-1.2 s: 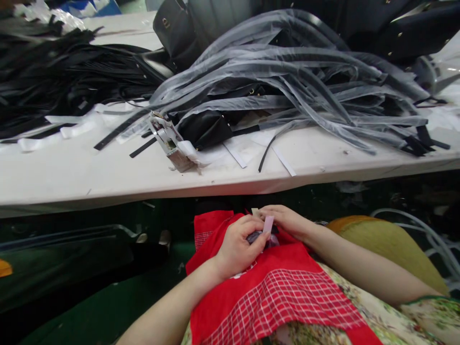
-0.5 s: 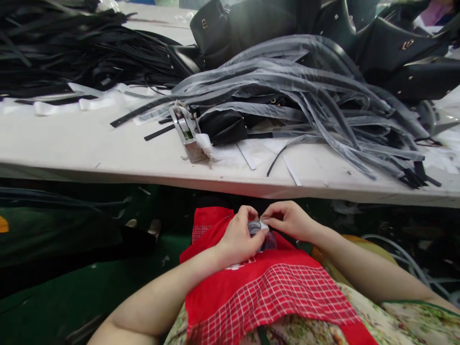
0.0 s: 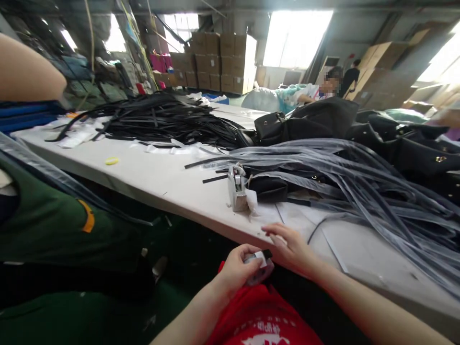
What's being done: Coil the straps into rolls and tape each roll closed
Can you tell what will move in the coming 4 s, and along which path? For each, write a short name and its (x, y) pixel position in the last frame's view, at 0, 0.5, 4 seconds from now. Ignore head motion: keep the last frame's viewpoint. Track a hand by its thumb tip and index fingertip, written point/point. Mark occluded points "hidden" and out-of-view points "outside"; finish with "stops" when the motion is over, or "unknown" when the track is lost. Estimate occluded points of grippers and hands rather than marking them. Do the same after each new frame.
black strap in translucent sleeve: (259, 267) (242, 267) hidden
white paper strip: (260, 259) (242, 260) hidden
left hand: (269, 260)/(263, 257) (245, 257)/(244, 254) (350, 304)/(337, 289)
right hand: (270, 235)/(260, 227) (239, 191)/(238, 195) outside

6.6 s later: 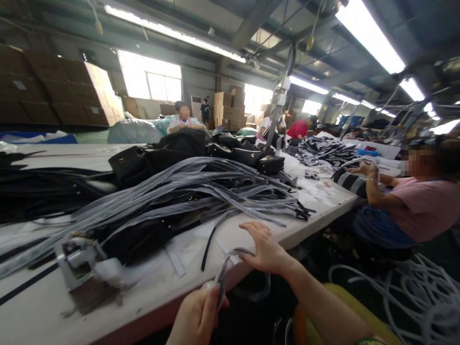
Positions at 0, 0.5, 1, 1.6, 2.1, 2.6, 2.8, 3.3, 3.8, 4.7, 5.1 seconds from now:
black strap in translucent sleeve: (234, 257) (237, 265) (213, 284) (221, 280) (189, 267) (180, 254) (180, 247) (205, 280) (193, 280) outside outside
white paper strip: (228, 247) (228, 247) (228, 247) (228, 247) (228, 247) (228, 247) (228, 247) (228, 247) (228, 247) (228, 247) (218, 247)
left hand: (219, 286)/(232, 314) (216, 291)/(220, 315) (186, 270)/(187, 261) (201, 301)/(190, 296) (165, 242)/(185, 268) (142, 234)/(166, 251) (139, 228)/(167, 237) (212, 289)/(200, 304) (175, 257)/(199, 265) outside outside
right hand: (237, 272)/(231, 258) (237, 279)/(232, 264) (242, 302)/(244, 337) (267, 247)/(279, 263) (231, 292)/(233, 311) (216, 293)/(212, 307) (206, 309)/(206, 298) (232, 266)/(234, 277) (206, 302)/(193, 314) (225, 273)/(225, 270) (229, 251)/(230, 254)

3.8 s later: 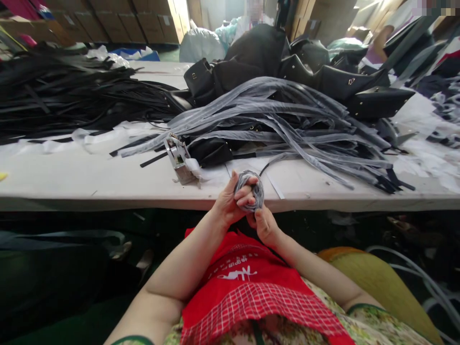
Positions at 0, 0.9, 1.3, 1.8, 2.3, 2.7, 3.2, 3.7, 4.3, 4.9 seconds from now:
black strap in translucent sleeve: (249, 192) (255, 249) (253, 246) (254, 244) (253, 245) (254, 246) (255, 246) (256, 250) (255, 244) (255, 246)
white paper strip: (276, 188) (276, 188) (268, 180) (271, 182) (275, 174) (255, 230) (267, 246) (258, 237) (264, 237) (254, 236)
left hand: (238, 170)/(258, 183) (256, 239)/(261, 242) (254, 234)/(258, 239) (256, 233)/(259, 239) (254, 230)/(259, 238) (254, 227)/(261, 234) (255, 228)/(261, 234) (258, 236)/(262, 239) (262, 244)/(264, 247) (257, 244)/(251, 234)
right hand: (259, 210)/(245, 212) (270, 199)/(270, 198) (276, 186)/(276, 189) (278, 185)/(278, 188) (283, 180)/(281, 182) (268, 229)/(264, 234) (272, 252)/(278, 257) (261, 239)/(266, 242) (255, 229)/(257, 230) (257, 237)/(256, 234)

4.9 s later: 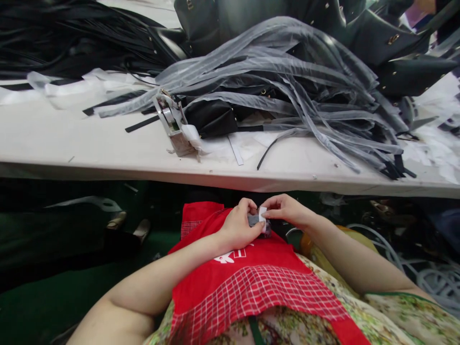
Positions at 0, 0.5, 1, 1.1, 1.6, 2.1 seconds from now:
black strap in translucent sleeve: (259, 224) (241, 225) (209, 207) (206, 209) (206, 209) (201, 189)
white paper strip: (262, 216) (242, 216) (204, 204) (200, 206) (201, 205) (196, 188)
left hand: (262, 223)/(256, 212) (254, 220)/(254, 219) (210, 205)/(216, 200) (206, 207)/(212, 201) (206, 208)/(213, 202) (205, 189)/(206, 182)
right hand: (264, 216)/(260, 213) (260, 225)/(245, 216) (195, 135)/(192, 134) (174, 124)/(179, 133) (168, 144)/(180, 150) (205, 190)/(212, 195)

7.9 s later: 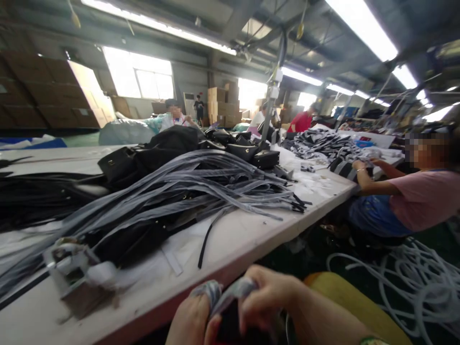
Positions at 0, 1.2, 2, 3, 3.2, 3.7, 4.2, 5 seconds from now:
black strap in translucent sleeve: (223, 294) (208, 291) (183, 272) outside outside outside stops
left hand: (219, 311)/(222, 306) (204, 295)/(203, 302) (193, 267)/(191, 271) (184, 338)/(191, 319) outside outside outside outside
right hand: (241, 295)/(240, 297) (225, 301)/(228, 317) (215, 304)/(214, 323) outside (178, 309)/(178, 301) (174, 269)/(181, 261) (179, 263)/(182, 257) (180, 258)/(184, 258)

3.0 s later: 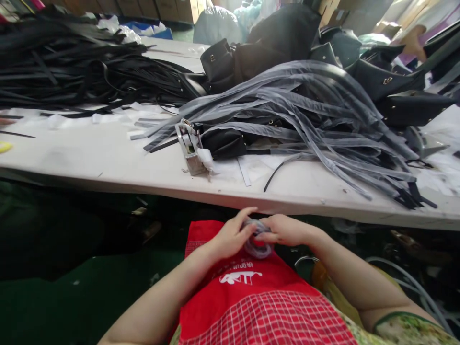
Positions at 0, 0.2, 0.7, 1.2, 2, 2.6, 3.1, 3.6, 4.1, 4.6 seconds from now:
black strap in translucent sleeve: (258, 240) (246, 250) (243, 246) (242, 246) (241, 244) (247, 249) (248, 250) (248, 248) (252, 254) (253, 252)
white paper strip: (244, 172) (244, 172) (244, 172) (242, 169) (242, 165) (273, 161) (268, 158) (260, 191) (250, 234) (254, 235)
paper strip with brown back: hidden hidden hidden hidden (240, 168) (252, 182) stops
white paper strip: hidden hidden hidden hidden (242, 165) (273, 161) (261, 174) stops
left hand: (254, 223)/(257, 215) (246, 234)/(252, 237) (243, 229)/(248, 233) (242, 229)/(247, 233) (242, 229)/(247, 234) (247, 228)/(254, 234) (246, 226)/(253, 233) (248, 227)/(257, 232) (254, 241)/(257, 244) (252, 239)/(255, 248)
right hand: (258, 241)/(258, 240) (248, 203)/(247, 199) (244, 177)/(249, 174) (248, 175)/(250, 172) (250, 172)/(251, 174) (276, 166)/(275, 169) (273, 164)/(267, 167) (257, 250)/(261, 254) (251, 235)/(256, 238) (250, 224)/(249, 228)

